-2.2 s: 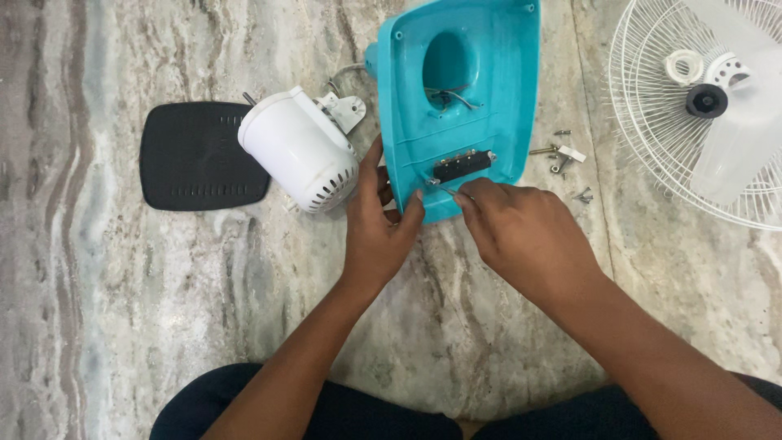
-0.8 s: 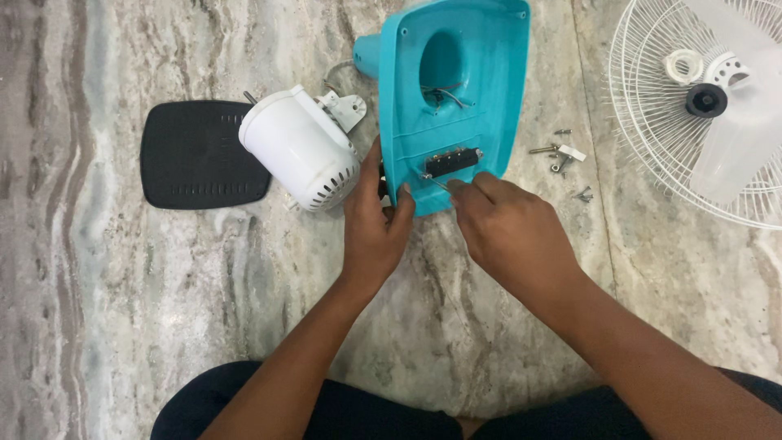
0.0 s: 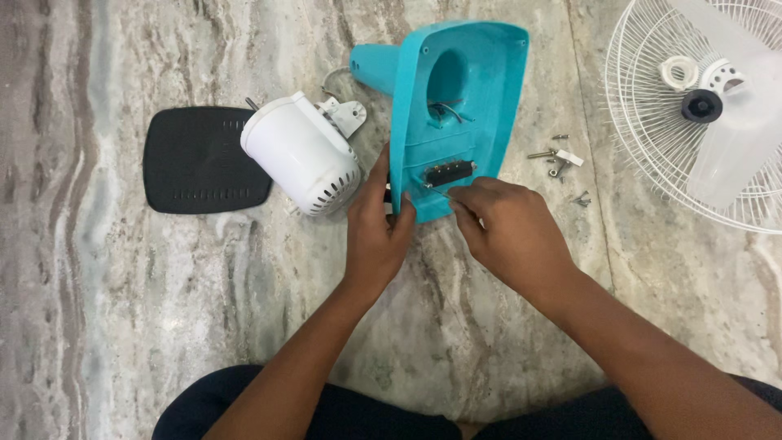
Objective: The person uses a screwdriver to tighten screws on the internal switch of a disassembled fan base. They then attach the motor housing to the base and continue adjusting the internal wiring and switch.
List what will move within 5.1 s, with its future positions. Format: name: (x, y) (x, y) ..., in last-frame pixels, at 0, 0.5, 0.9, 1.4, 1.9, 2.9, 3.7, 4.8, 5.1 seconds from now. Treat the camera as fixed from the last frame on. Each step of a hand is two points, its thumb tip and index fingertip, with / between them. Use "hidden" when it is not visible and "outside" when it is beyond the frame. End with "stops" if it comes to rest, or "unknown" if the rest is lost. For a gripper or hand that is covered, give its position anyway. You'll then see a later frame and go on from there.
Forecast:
teal plastic fan base: (455, 117) (448, 113) (451, 117) (446, 109) (461, 120) (458, 116) (458, 116) (467, 127) (466, 126)
green-handled screwdriver: (456, 200) (453, 199) (456, 202) (449, 193) (456, 201) (460, 206) (477, 177) (494, 187) (478, 206)
left hand: (406, 199)/(386, 139) (404, 195)/(381, 139) (405, 197)/(383, 139) (401, 191)/(377, 133) (410, 201)/(396, 140) (408, 194)/(394, 133) (409, 199)/(389, 137) (426, 193)/(409, 148) (427, 191)/(410, 150)
right hand: (456, 209)/(451, 199) (457, 208)/(448, 191) (458, 196)/(443, 208) (461, 203)/(449, 183) (453, 206)/(447, 215) (446, 211)/(449, 206) (446, 205)/(466, 189) (485, 201)/(482, 171) (475, 220)/(467, 200)

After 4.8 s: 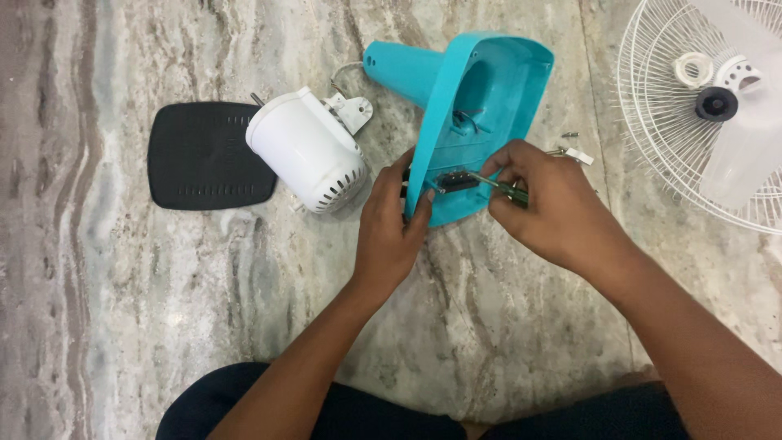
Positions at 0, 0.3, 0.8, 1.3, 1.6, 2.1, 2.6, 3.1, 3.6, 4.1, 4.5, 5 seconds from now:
teal plastic fan base: (474, 126) (473, 125) (473, 125) (473, 124) (468, 117) (460, 115) stops
green-handled screwdriver: (501, 187) (485, 206) (478, 202) (479, 204) (462, 196) (467, 202) (463, 201) (457, 197) (462, 203) (456, 199) (461, 203) (455, 199)
left hand: (431, 193)/(415, 147) (433, 191)/(416, 149) (433, 192)/(416, 150) (432, 192)/(416, 153) (425, 185)/(407, 154) (421, 179)/(400, 153) stops
right hand: (492, 201)/(489, 171) (482, 221)/(474, 200) (473, 214)/(468, 194) (477, 217)/(468, 200) (467, 211)/(464, 195) (460, 213)/(463, 197) (458, 205)/(455, 206) (457, 208)/(459, 194) (458, 214)/(466, 196) (454, 204)/(461, 204) (456, 211)/(465, 196) (450, 203)/(452, 207)

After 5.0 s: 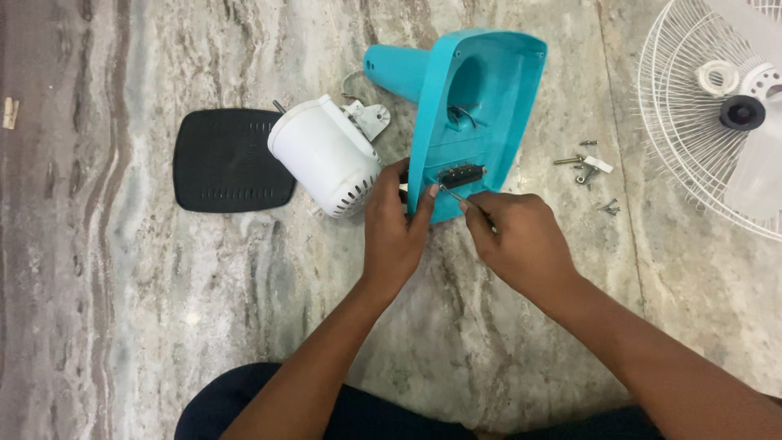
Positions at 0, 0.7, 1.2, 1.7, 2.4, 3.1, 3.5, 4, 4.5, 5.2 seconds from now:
teal plastic fan base: (473, 122) (473, 120) (472, 121) (470, 120) (472, 120) (470, 118) (472, 117) (474, 118) (475, 118) (446, 84)
green-handled screwdriver: (469, 205) (463, 199) (474, 205) (461, 200) (472, 202) (473, 205) (465, 200) (478, 203) (468, 195) (545, 135)
left hand: (434, 185)/(418, 162) (434, 182)/(416, 162) (435, 185)/(417, 164) (430, 182)/(417, 166) (434, 185)/(419, 164) (436, 186)/(420, 168) (435, 187)/(420, 168) (439, 187)/(416, 162) (438, 185)/(417, 163) (409, 164)/(407, 152)
right hand: (464, 208)/(467, 213) (464, 210)/(472, 207) (467, 216)/(477, 197) (463, 212)/(476, 216) (467, 209)/(473, 202) (457, 201)/(459, 211) (457, 198)/(463, 217) (469, 208)/(472, 197) (480, 207)/(475, 190) (512, 167)/(525, 125)

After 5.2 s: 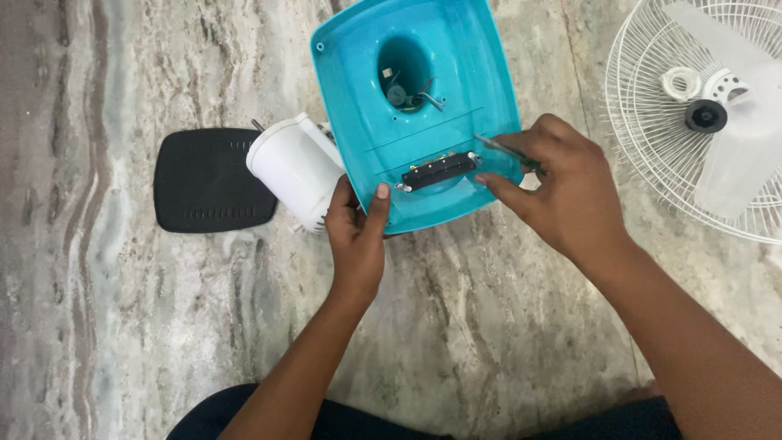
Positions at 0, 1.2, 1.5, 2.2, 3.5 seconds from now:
green-handled screwdriver: (513, 154) (659, 110) (608, 180) (591, 187) (571, 171)
right hand: (483, 185)/(493, 145) (638, 132)/(643, 130) (618, 205)/(607, 194) (598, 215)/(594, 206) (565, 201)/(579, 192)

